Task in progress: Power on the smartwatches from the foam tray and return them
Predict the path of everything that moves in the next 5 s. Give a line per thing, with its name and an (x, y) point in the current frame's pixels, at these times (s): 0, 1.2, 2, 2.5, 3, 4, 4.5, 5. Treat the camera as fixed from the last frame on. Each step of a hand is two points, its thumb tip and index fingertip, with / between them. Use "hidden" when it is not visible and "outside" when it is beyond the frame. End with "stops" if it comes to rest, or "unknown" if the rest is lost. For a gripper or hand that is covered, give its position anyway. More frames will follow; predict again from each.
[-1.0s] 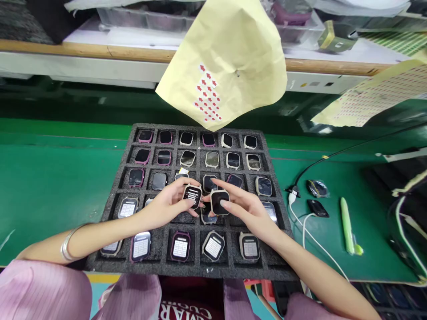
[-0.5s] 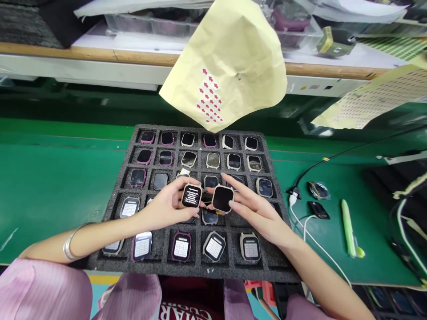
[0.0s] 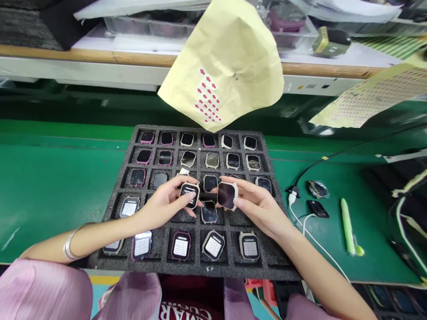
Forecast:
silver smartwatch: (189, 195) hidden hidden hidden hidden hidden hidden (187, 216)
silver smartwatch: (227, 196) (241, 198) (237, 195) (234, 202) (235, 202) (234, 206) (233, 209) (229, 197)
silver smartwatch: (209, 212) (214, 221) (204, 201) (202, 198) (200, 197) (198, 196) (200, 200) (202, 189)
left hand: (196, 193)/(199, 183) (218, 223)/(217, 218) (214, 210)/(220, 190) (211, 208)/(218, 188) (206, 204)/(216, 185) (206, 202)/(216, 184) (209, 208)/(217, 185) (202, 192)/(208, 174)
right hand: (233, 199)/(223, 177) (249, 197)/(232, 177) (243, 195)/(231, 177) (238, 205)/(229, 184) (241, 207)/(230, 185) (239, 209)/(228, 188) (240, 211)/(226, 189) (237, 190)/(223, 176)

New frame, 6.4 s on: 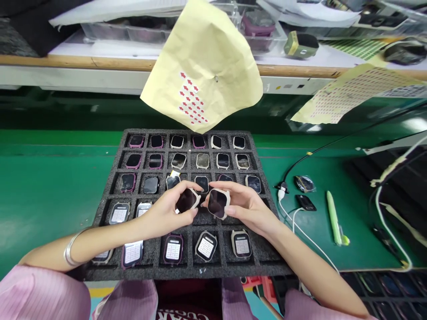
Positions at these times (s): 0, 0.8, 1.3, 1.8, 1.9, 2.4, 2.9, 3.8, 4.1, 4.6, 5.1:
silver smartwatch: (218, 204) (242, 229) (246, 226) (243, 207) (240, 205) (229, 210) (223, 195) (227, 198) (227, 200) (234, 203) (235, 241)
silver smartwatch: (187, 201) (179, 208) (183, 204) (187, 199) (188, 198) (187, 200) (197, 199) (199, 204) (200, 205) (200, 206) (196, 231)
left hand: (195, 210)/(202, 192) (186, 211)/(192, 194) unknown
right hand: (224, 208)/(211, 183) (241, 234)/(217, 204) (240, 234)/(224, 209) (245, 206)/(228, 180) (243, 205)/(228, 181) (235, 210)/(219, 186) (229, 192)/(217, 172) (229, 191)/(217, 176) (232, 189)/(217, 179) (229, 214)/(224, 185) (261, 180)/(258, 179)

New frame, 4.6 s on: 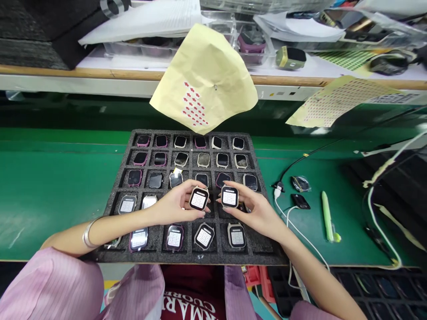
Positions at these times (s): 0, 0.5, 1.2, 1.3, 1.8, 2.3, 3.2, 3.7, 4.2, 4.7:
silver smartwatch: (230, 197) (231, 230) stops
silver smartwatch: (199, 199) (197, 221) stops
purple smartwatch: (134, 178) (134, 178) (131, 188) (129, 192) (164, 179) (173, 177) (173, 184) stops
silver smartwatch: (250, 182) (250, 182) (247, 197) (250, 197) (219, 179) (207, 180) (211, 190) stops
left hand: (204, 214)/(206, 190) (156, 181)/(145, 160) (134, 190)/(126, 188) (133, 190)/(127, 188) (163, 173)/(170, 170) (179, 182)/(183, 169) (179, 191)/(185, 175) (180, 194)/(186, 176) (180, 191)/(185, 175) (178, 190)/(183, 174)
right hand: (225, 207)/(221, 181) (256, 178)/(254, 177) (244, 198)/(252, 195) (244, 196)/(253, 195) (217, 172)/(212, 170) (211, 181)/(201, 168) (214, 192)/(208, 177) stops

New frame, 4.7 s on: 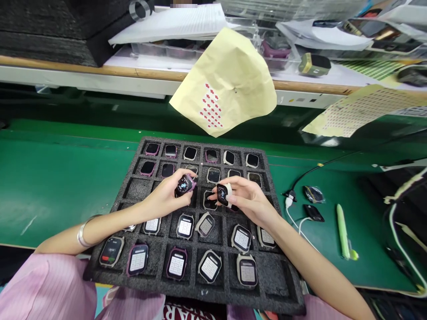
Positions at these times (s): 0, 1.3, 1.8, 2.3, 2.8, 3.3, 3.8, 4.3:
purple smartwatch: (185, 185) (196, 191) (195, 192) (194, 192) (133, 188) stops
black smartwatch: (160, 191) (160, 191) (160, 191) (160, 191) (160, 191) (164, 193) (179, 184) (179, 188)
left hand: (190, 191)/(195, 175) (194, 196)/(202, 179) (200, 195)/(202, 184) (198, 198)/(200, 182) (142, 198)/(146, 176) (174, 196)/(170, 192) (191, 188)/(193, 175) (190, 193)/(193, 172)
right hand: (227, 197)/(222, 183) (224, 191)/(213, 180) (221, 196)/(213, 180) (224, 194)/(217, 169) (225, 187)/(212, 179) (224, 191)/(214, 177) stops

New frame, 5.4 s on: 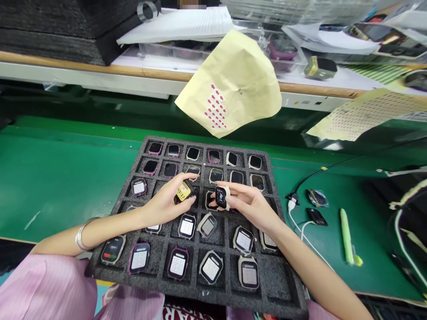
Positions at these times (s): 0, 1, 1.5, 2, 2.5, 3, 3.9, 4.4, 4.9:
black smartwatch: (184, 190) (185, 191) (186, 190) (193, 191) (191, 191) (188, 196) stops
left hand: (193, 197)/(198, 176) (191, 196)/(197, 177) (197, 199)/(198, 176) (193, 198)/(202, 180) (197, 202)/(200, 183) (192, 204)/(199, 190) (192, 201)/(199, 191) (194, 205)/(201, 192) (192, 201)/(199, 189)
right hand: (226, 197)/(216, 182) (227, 199)/(218, 182) (227, 195)/(216, 180) (225, 197)/(218, 180) (227, 194)/(217, 177) (224, 210)/(219, 193) (225, 207)/(219, 191) (228, 210)/(222, 195) (226, 206)/(221, 192)

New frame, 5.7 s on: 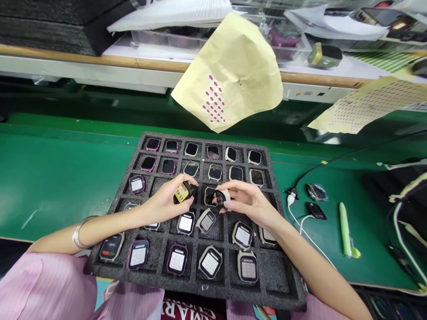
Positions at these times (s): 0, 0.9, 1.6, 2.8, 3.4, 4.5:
black smartwatch: (183, 192) (192, 190) (187, 190) (186, 194) (184, 193) (183, 188)
left hand: (190, 198)/(195, 187) (193, 195)/(200, 179) (194, 199)/(199, 185) (191, 200)/(199, 188) (190, 199)/(198, 185) (189, 196)/(195, 184)
right hand: (225, 205)/(219, 191) (225, 191)/(221, 179) (224, 197)/(218, 181) (224, 201)/(218, 187) stops

